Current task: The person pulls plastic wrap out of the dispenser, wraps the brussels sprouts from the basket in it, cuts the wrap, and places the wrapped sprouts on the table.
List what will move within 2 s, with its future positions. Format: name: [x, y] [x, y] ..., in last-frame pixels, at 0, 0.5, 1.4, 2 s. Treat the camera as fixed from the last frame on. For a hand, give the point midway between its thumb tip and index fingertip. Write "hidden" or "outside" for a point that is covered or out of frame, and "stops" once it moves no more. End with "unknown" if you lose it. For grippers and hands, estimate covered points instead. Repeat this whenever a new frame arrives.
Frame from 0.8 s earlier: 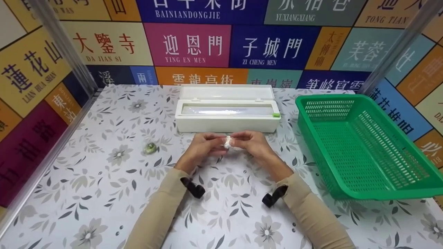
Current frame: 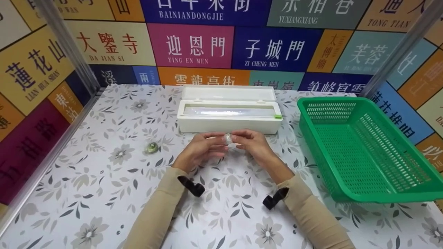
plastic-wrapped brussels sprout: [228, 140] [223, 139] [188, 145] [170, 151]
left hand: [230, 134] [226, 134] [193, 143] [176, 148]
right hand: [235, 132] [230, 136] [196, 142] [178, 147]

